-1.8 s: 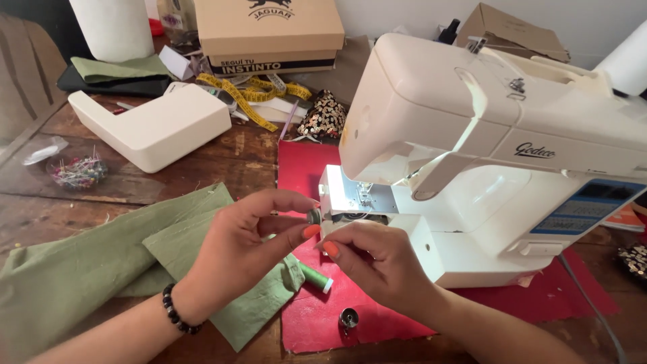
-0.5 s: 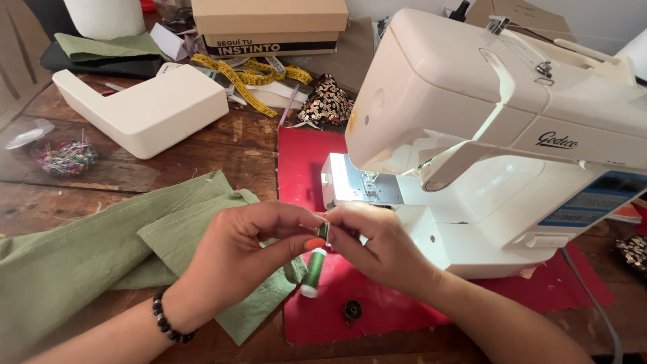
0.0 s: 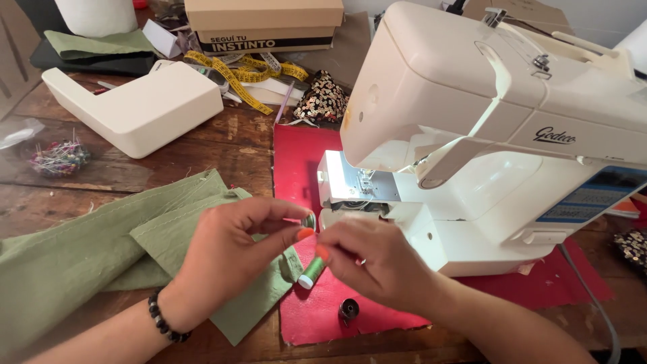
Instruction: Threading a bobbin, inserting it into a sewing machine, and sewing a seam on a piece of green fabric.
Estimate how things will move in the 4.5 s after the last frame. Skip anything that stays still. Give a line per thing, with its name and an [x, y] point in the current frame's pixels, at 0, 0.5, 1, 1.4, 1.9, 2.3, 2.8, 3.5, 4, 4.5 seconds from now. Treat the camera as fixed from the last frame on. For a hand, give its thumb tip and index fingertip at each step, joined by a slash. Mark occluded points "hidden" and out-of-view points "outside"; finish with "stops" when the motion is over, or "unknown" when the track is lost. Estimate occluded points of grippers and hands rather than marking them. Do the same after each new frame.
small bobbin with green thread: [309, 221] [315, 238] [311, 242] [310, 225] [303, 220] [312, 245] [313, 249] [314, 254] [313, 235] [311, 239]
left hand: [306, 235]/[306, 221] [309, 247]/[315, 235] [309, 254]/[312, 240] [302, 239]/[304, 223] [302, 235]/[300, 220] [313, 260]/[311, 243] [312, 263]/[313, 248] [309, 267]/[273, 254] [309, 247]/[267, 243] [307, 249]/[274, 248]
right hand: [323, 250]/[324, 256] [330, 224]/[328, 231] [328, 214]/[330, 223] [316, 245]/[337, 261] [322, 272]/[321, 281] [328, 233]/[330, 241] [330, 231]/[330, 243] [327, 227]/[329, 236] [331, 265]/[333, 256] [326, 267]/[326, 270]

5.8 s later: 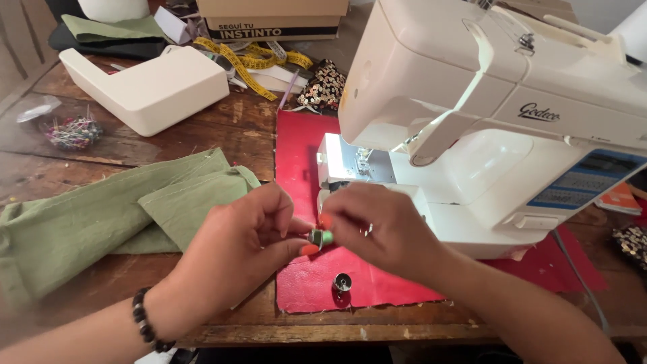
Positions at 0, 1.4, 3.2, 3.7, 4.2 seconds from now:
small bobbin with green thread: [316, 239] [314, 242] hidden [231, 316] [215, 360]
right hand: [332, 216]/[333, 228] [322, 214]/[328, 228] outside [604, 235]/[602, 230] [531, 311]/[511, 280]

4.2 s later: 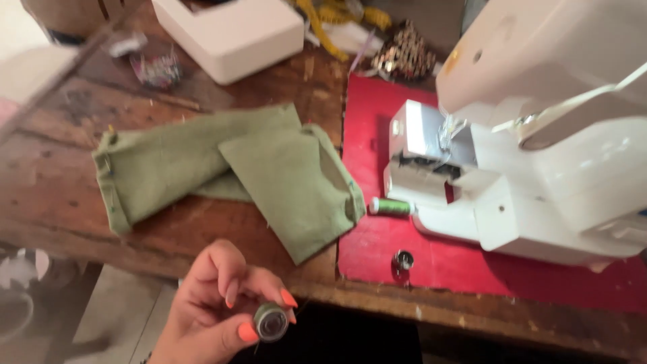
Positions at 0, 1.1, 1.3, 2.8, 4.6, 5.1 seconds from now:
small bobbin with green thread: [271, 323] outside outside outside hidden hidden
green thread spool: [392, 206] [392, 206] [392, 206] [392, 206] [460, 229] [595, 258]
dark blue thread snips: hidden [344, 329] [343, 329] [405, 317] [467, 251] [552, 269]
left hand: [255, 324]/[225, 295] outside/[235, 358] outside/[237, 359] [361, 358]/[341, 345] unknown
right hand: [607, 336]/[591, 299] [339, 322]/[349, 309] [338, 324]/[345, 308] [398, 329]/[410, 292] [462, 250]/[469, 228] outside

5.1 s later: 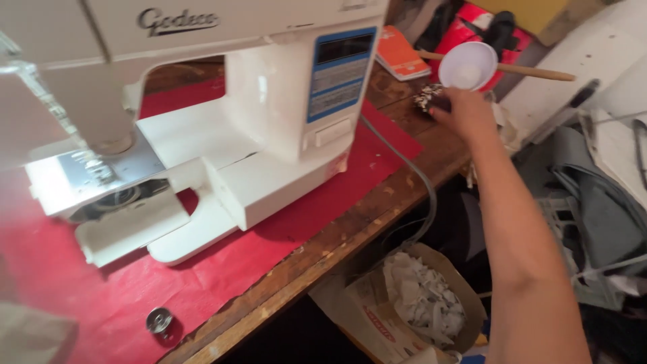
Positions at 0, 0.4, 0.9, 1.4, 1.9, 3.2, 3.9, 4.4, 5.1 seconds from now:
small bobbin with green thread: hidden outside [113, 356] [95, 332] [126, 323] [91, 261] hidden hidden hidden
green thread spool: [296, 181] [381, 134] stops
metal bobbin case: [159, 321] [159, 321] [159, 321] [111, 320] [126, 324] [95, 262] hidden hidden hidden
dark blue thread snips: [271, 219] [330, 185] [387, 152] stops
right hand: [433, 112]/[441, 101] [414, 105]/[423, 94] [193, 339]/[165, 293] [124, 334]/[83, 318] [127, 330]/[104, 309] [121, 261]/[99, 205] [111, 272]/[82, 216] [80, 284]/[65, 290] [113, 272]/[61, 293]

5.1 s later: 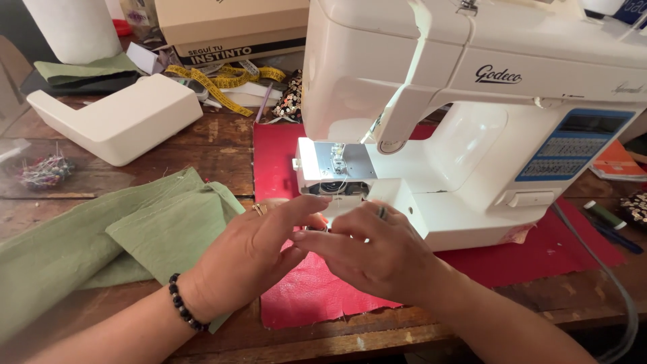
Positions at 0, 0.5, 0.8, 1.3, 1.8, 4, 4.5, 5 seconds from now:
metal bobbin case: hidden [311, 226] [311, 222] [309, 222] [312, 222] [289, 222] [302, 213] hidden
left hand: [307, 238]/[320, 202] [303, 232]/[311, 197] [304, 232]/[306, 206] [311, 230]/[321, 208] [310, 237]/[318, 207] [289, 231]/[302, 213] [302, 221]/[308, 208] [324, 207]/[331, 206]
right hand: [323, 239]/[304, 236] [343, 230]/[336, 226] [341, 225]/[336, 218] [338, 225]/[331, 221] [338, 228]/[332, 231] [385, 332]/[403, 320] [368, 238]/[344, 239] [384, 187]/[390, 186]

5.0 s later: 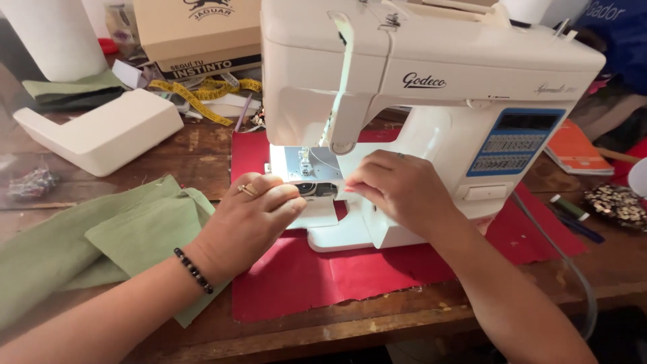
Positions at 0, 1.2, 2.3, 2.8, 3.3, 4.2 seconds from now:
left hand: [294, 206]/[302, 205] [301, 191]/[288, 155] [304, 209]/[321, 198] [308, 192]/[305, 174] [293, 174]/[300, 170] [297, 182]/[299, 173]
right hand: [349, 186]/[356, 185] [360, 186]/[363, 184] [330, 216]/[332, 211] [333, 190]/[336, 195] [369, 120]/[361, 125] [333, 129]/[323, 145]

